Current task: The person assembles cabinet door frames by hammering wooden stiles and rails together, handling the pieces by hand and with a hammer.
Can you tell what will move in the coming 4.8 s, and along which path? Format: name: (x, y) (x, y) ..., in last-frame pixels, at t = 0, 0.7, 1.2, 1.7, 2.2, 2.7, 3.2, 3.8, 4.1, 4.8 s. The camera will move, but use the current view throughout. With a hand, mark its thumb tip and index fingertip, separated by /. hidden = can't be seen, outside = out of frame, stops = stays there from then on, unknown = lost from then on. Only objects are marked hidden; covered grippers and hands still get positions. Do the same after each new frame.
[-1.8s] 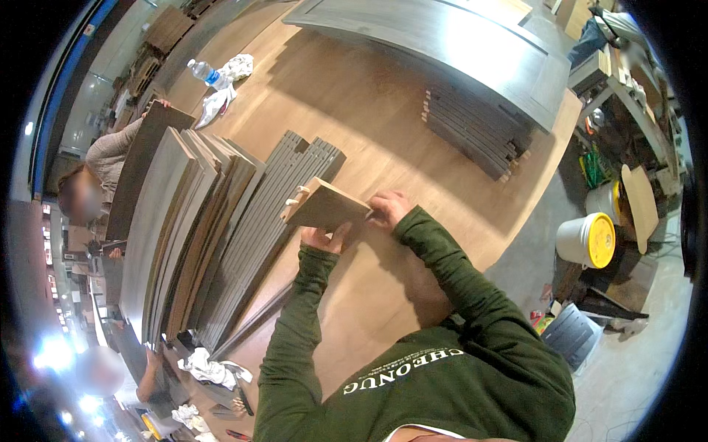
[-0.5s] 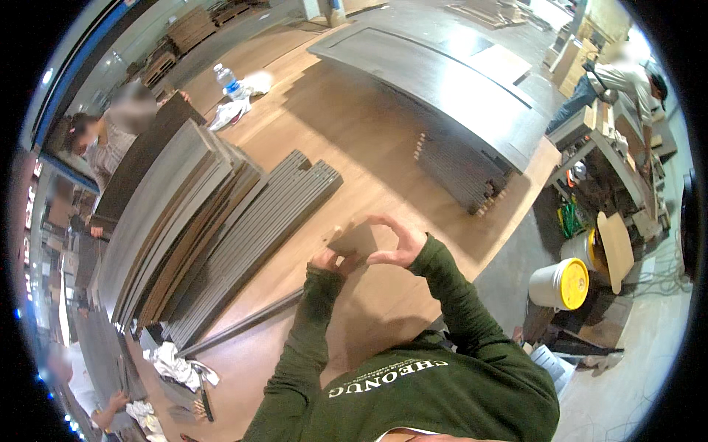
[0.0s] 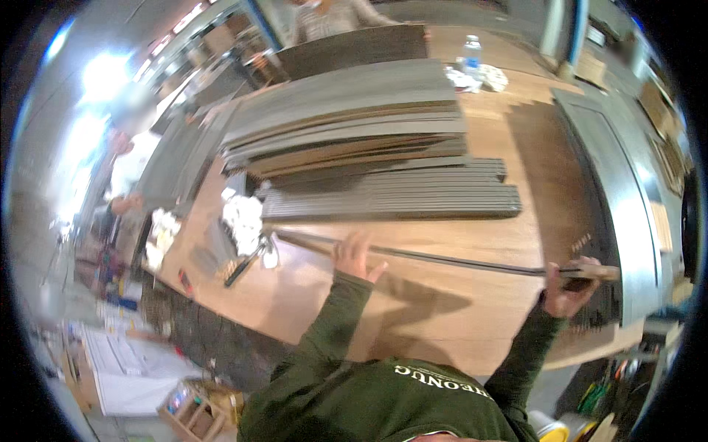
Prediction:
claw hammer with black grip: (244, 265) (252, 267) (442, 246) (546, 224) (594, 183) (589, 113) (545, 224) (552, 211) (564, 148) (324, 271)
short grey wooden rail with dowels: (581, 273) (566, 258) (540, 247) (526, 248) (528, 240) (530, 243) (531, 243) (529, 237) (534, 240) (547, 246)
long grey grooved wooden stile: (415, 256) (396, 252) (412, 250) stops
left hand: (382, 265)/(367, 235) (254, 268)/(251, 269) (420, 275)/(417, 268) (505, 232)/(503, 217) (543, 202)/(529, 189) (551, 183)/(539, 176) (504, 231)/(500, 217) (514, 228)/(513, 214) (531, 195)/(525, 182) (333, 295)/(327, 286)
right hand: (549, 268)/(591, 263) (549, 257)/(580, 248) (523, 239)/(549, 234) (534, 243)/(536, 231) (517, 236)/(539, 233) (513, 238)/(543, 235) (526, 235)/(537, 231) (510, 236)/(538, 227) (516, 238)/(546, 232) (536, 237)/(564, 228)

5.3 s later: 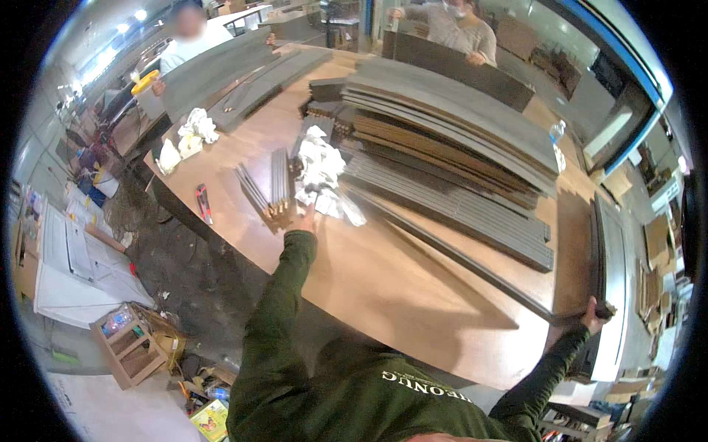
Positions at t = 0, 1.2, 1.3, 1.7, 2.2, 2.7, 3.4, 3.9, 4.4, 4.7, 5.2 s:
short grey wooden rail with dowels: (584, 317) (546, 346) (547, 347) (546, 347) (556, 328) (554, 334) (556, 333) (556, 334) (560, 327) (567, 333) (574, 344)
long grey grooved wooden stile: (456, 256) (425, 295) (425, 298) (422, 298) (426, 284) (432, 284) stops
wide thin grey door panel: (459, 102) (466, 111) (466, 113) (466, 121) (521, 198) (494, 275) (494, 277) (493, 287) (487, 291) (445, 270) (436, 275)
left hand: (312, 224)/(309, 206) (445, 120)/(448, 107) (447, 120)/(450, 112) (457, 136)/(460, 134) (447, 146)/(448, 134) (444, 226)/(456, 221) (446, 235)/(456, 227) (447, 241)/(463, 235) (446, 245)/(462, 230) (313, 177)/(298, 154) (336, 219)/(336, 200)
right hand: (593, 299)/(610, 304) (543, 331)/(557, 340) (542, 331)/(560, 343) (541, 332)/(557, 341) (567, 314)/(594, 321) (560, 328)/(582, 321) (563, 328)/(582, 321) (578, 322)/(578, 327) (579, 319)/(586, 320) (586, 322)/(595, 323) (590, 335)/(597, 336)

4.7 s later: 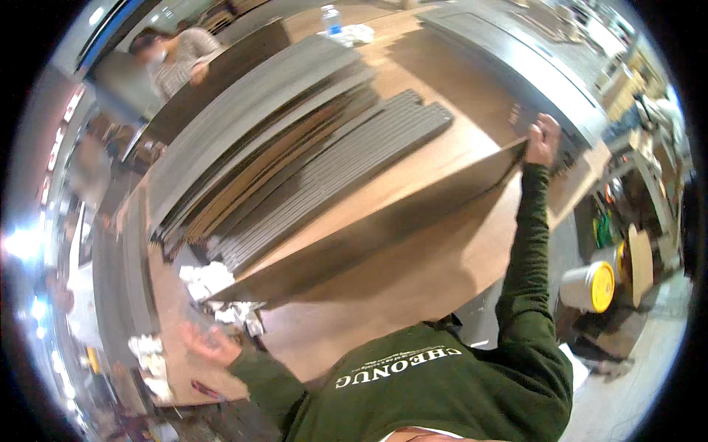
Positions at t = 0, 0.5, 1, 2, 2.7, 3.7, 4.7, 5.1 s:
short grey wooden rail with dowels: (529, 152) (546, 142) (539, 139) (542, 143) (548, 143) (552, 139) (539, 154) (539, 154)
wide thin grey door panel: (376, 232) (382, 228) (381, 216) (380, 214) (383, 222) (360, 239) (381, 236) (388, 234)
short grey wooden rail with dowels: hidden (202, 350) (210, 330) (197, 297) (196, 301) (218, 303) (244, 300) (225, 318)
left hand: (210, 323)/(186, 322) (267, 305)/(250, 296) (214, 335)/(212, 335) (205, 292)/(201, 281) (230, 291)/(200, 279) (250, 292)/(224, 281) (244, 293)/(239, 284) (265, 329)/(246, 323)
right hand: (535, 125)/(543, 115) (549, 121)/(556, 114) (547, 117)/(551, 110) (549, 119)/(555, 110) (552, 121)/(557, 113) (555, 118)/(561, 111) (274, 289)/(257, 254) (234, 293)/(241, 277)

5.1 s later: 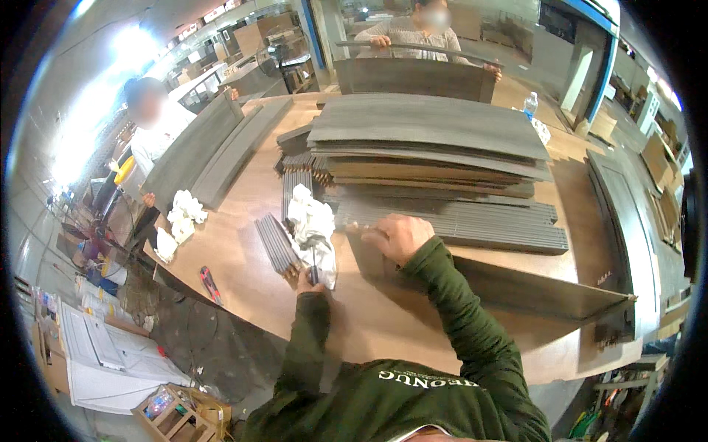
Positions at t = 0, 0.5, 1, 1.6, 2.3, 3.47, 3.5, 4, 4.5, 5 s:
claw hammer with black grip: (313, 269) (322, 237) (307, 210) (308, 217) (312, 231) hidden hidden hidden hidden hidden
short grey wooden rail with dowels: (612, 307) (612, 307) (612, 307) (612, 307) (612, 307) (611, 332) (612, 337) (610, 344) (606, 325) (600, 315)
wide thin grey door panel: (509, 291) (509, 293) (506, 296) (504, 294) (499, 294) (471, 318) (473, 319) (477, 326) (505, 313) (506, 285)
short grey wooden rail with dowels: (368, 250) (378, 244) (376, 246) (374, 245) (378, 245) (335, 291) (338, 291) (320, 288) (328, 267) hidden
long grey grooved wooden stile: hidden hidden hidden hidden (459, 241) (459, 241) (459, 241) (478, 245) (486, 256) (557, 238)
left hand: (317, 284)/(307, 266) (322, 277)/(325, 266) (304, 259)/(308, 244) (314, 267)/(313, 249) (317, 266)/(317, 260) (360, 237)/(368, 234) (371, 237)/(372, 232) (389, 244)/(377, 239) (380, 255)/(385, 237) (403, 198)/(420, 163)
right hand: (370, 239)/(379, 234) (384, 241)/(391, 234) (385, 245)/(391, 238) (384, 243)/(394, 240) (390, 243)/(400, 240) (627, 326)/(633, 326) (628, 329)/(634, 329) (622, 330)/(628, 329) (620, 316)/(628, 317) (616, 299)/(622, 300)

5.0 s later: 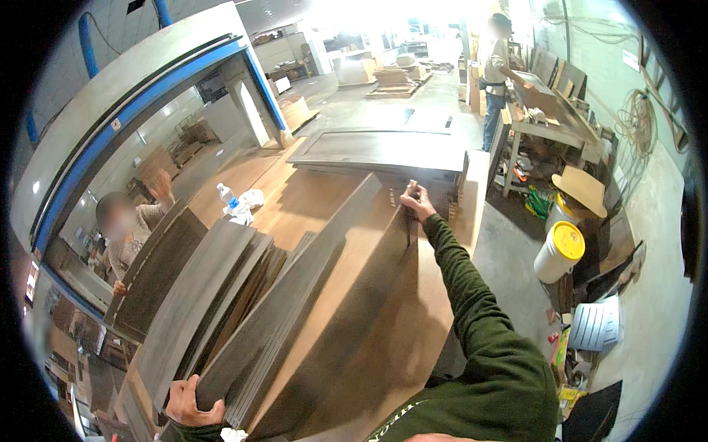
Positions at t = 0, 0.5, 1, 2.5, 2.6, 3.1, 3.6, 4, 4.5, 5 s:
short grey wooden rail with dowels: (412, 219) (404, 218) (409, 216) (391, 221) (391, 221) (362, 287) (345, 341) (343, 327) (329, 324) (317, 303)
wide thin grey door panel: (343, 320) (338, 318) (344, 310) (344, 337) (344, 337) (314, 350) (303, 359) stops
short grey wooden rail with dowels: hidden hidden hidden hidden hidden (267, 417) (256, 408) (257, 411) (255, 424) (251, 429)
long grey grooved wooden stile: (293, 285) (314, 271) (322, 274) (312, 311) (301, 330) (288, 339) (274, 327) (274, 325) (282, 331) (286, 330)
left hand: (216, 400)/(191, 376) (225, 402)/(203, 377) (234, 418)/(211, 390) (265, 414)/(237, 394) (251, 421)/(208, 399) (260, 400)/(237, 403) (260, 395)/(239, 403) (266, 403)/(241, 408) outside outside
right hand: (403, 198)/(411, 185) (390, 199)/(405, 185) (401, 164)/(395, 165) (371, 187)/(370, 187) (386, 187)/(373, 179) (304, 347)/(290, 322) (282, 364)/(269, 337) (285, 358)/(267, 337) (270, 388)/(251, 365) (253, 393)/(254, 368)

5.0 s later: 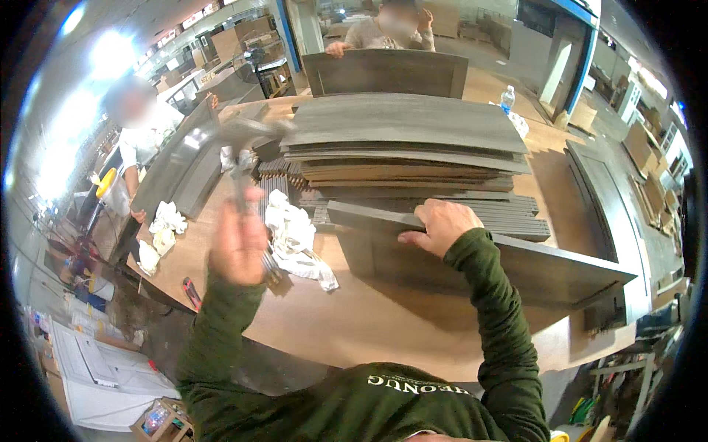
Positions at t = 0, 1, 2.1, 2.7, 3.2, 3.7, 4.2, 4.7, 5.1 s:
claw hammer with black grip: (240, 177) (304, 223) (193, 213) (576, 208) (613, 232) (634, 210) (565, 196) (410, 214) (398, 205)
short grey wooden rail with dowels: (603, 290) (612, 285) (613, 291) (604, 312) (595, 312) (595, 311) (601, 305) (594, 288) (591, 284)
long grey grooved wooden stile: (454, 285) (456, 284) (479, 292) hidden hidden hidden (483, 296) (463, 284) (459, 281)
wide thin grey door panel: (459, 265) (476, 269) (479, 272) (485, 274) (467, 272) (471, 277) (478, 271) (456, 257) (450, 257)
short grey wooden rail with dowels: (354, 249) (358, 246) (358, 248) hidden hidden hidden hidden (306, 203) (305, 199)
long grey grooved wooden stile: (481, 238) (486, 246) (491, 246) (522, 246) (525, 238) (526, 242) (508, 242) (467, 226) (462, 227)
left hand: (247, 224)/(252, 209) (292, 247)/(288, 229) (198, 241)/(200, 215) (541, 214)/(560, 196) (597, 227)/(608, 217) (614, 224)/(624, 207) (536, 206)/(552, 181) (377, 228)/(388, 198) (377, 230)/(383, 198)
right hand: (405, 236)/(428, 224) (414, 250)/(427, 233) (558, 272)/(565, 255) (506, 262)/(512, 252) (491, 252)/(499, 237) (495, 234)/(502, 222) (508, 261)/(514, 249) (508, 256)/(518, 242) (507, 255)/(519, 243)

